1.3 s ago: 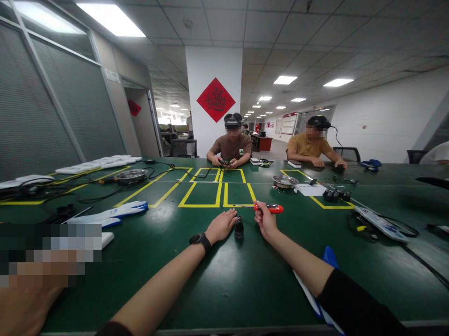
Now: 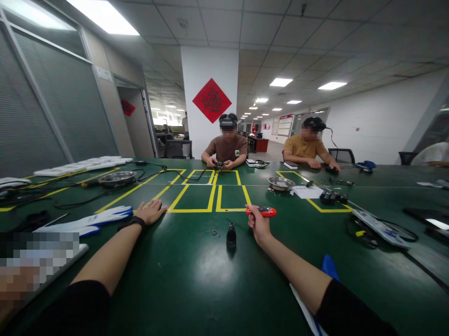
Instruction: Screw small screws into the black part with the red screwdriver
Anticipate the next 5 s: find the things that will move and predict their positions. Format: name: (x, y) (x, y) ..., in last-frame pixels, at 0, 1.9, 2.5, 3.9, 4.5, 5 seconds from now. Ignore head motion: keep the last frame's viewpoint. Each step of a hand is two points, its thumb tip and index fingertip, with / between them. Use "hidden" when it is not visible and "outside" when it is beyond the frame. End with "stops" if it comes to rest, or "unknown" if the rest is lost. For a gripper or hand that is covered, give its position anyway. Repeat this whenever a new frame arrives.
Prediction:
red and black screwdriver: (257, 212) (241, 227) (237, 230) (247, 217) (246, 216) (236, 239)
left hand: (167, 208)/(163, 202) (209, 210)/(213, 206) (217, 227)/(216, 227) (212, 222)/(213, 224) (212, 221)/(210, 224) (206, 211)/(209, 220)
right hand: (252, 206)/(248, 207) (233, 248)/(233, 220) (228, 239)/(227, 223) (242, 216)/(242, 221) (241, 217)/(238, 211) (239, 234)/(230, 232)

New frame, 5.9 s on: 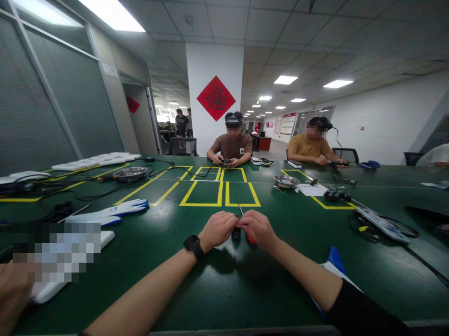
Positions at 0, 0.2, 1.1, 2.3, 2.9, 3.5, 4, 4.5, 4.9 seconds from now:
red and black screwdriver: (248, 234) (248, 234) (248, 234) (248, 234) (248, 234) (250, 234) (281, 197) (264, 206) (263, 208)
small black part: (236, 231) (237, 233) (237, 226) (234, 222) stops
left hand: (236, 224)/(236, 228) (236, 225)/(236, 227) (239, 226)/(237, 218) (239, 235)/(241, 221) (239, 236)/(241, 225) (241, 234)/(243, 216) (242, 230)/(244, 219) (242, 232)/(240, 227) (241, 231)/(240, 228)
right hand: (242, 226)/(239, 226) (243, 226)/(240, 226) (245, 221)/(243, 221) (241, 228)/(239, 228) (244, 222)/(243, 222) (253, 225)/(247, 228) (271, 204)/(267, 202) (254, 214)/(250, 211) (252, 217)/(249, 213)

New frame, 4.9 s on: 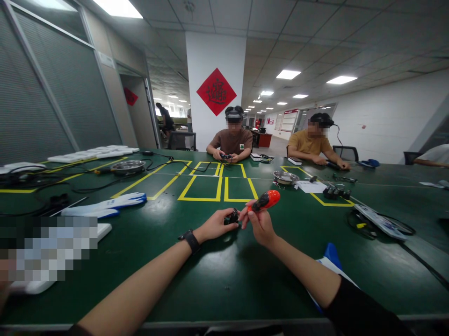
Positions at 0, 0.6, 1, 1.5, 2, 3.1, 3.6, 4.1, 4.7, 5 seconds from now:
red and black screwdriver: (262, 203) (262, 201) (261, 198) (260, 195) (260, 192) (270, 194) (267, 195) (263, 198) (264, 198) (259, 198)
right hand: (250, 212)/(247, 207) (252, 210)/(249, 206) (248, 210)/(248, 203) (250, 204)/(251, 198) (253, 202)/(253, 195) (262, 194)/(261, 190) (255, 201)/(259, 194) (252, 207)/(257, 195) (253, 204)/(256, 195) (248, 207)/(253, 194)

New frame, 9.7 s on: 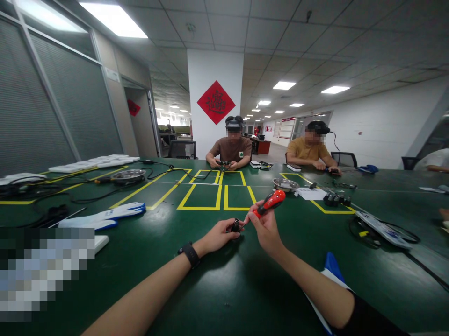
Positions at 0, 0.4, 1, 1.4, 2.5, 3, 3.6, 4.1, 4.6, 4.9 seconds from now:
right hand: (252, 213)/(258, 205) (254, 212)/(258, 203) (255, 211)/(258, 200) (257, 211)/(258, 200) (255, 215)/(258, 202) (255, 216)/(258, 204) (258, 215)/(258, 204) (255, 215)/(257, 205) (251, 216)/(251, 212) (252, 217)/(251, 214)

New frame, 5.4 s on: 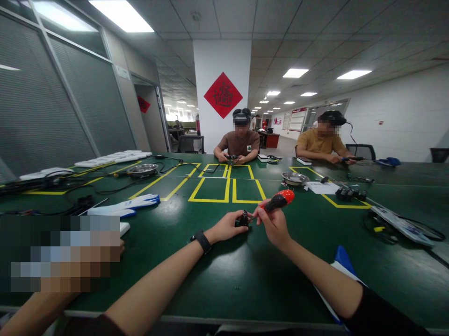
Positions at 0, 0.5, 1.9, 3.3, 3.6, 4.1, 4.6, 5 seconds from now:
small screw: hidden hidden hidden hidden hidden (239, 218) (235, 209) (236, 209)
left hand: (249, 230)/(253, 219) (248, 228)/(253, 219) (249, 227)/(253, 219) (237, 222)/(237, 221) (235, 220)/(237, 221) (238, 220)/(238, 219) (234, 212)/(235, 210) (235, 212)/(235, 213)
right hand: (260, 210)/(260, 207) (261, 209)/(261, 207) (264, 207)/(263, 205) (269, 200)/(265, 207) stops

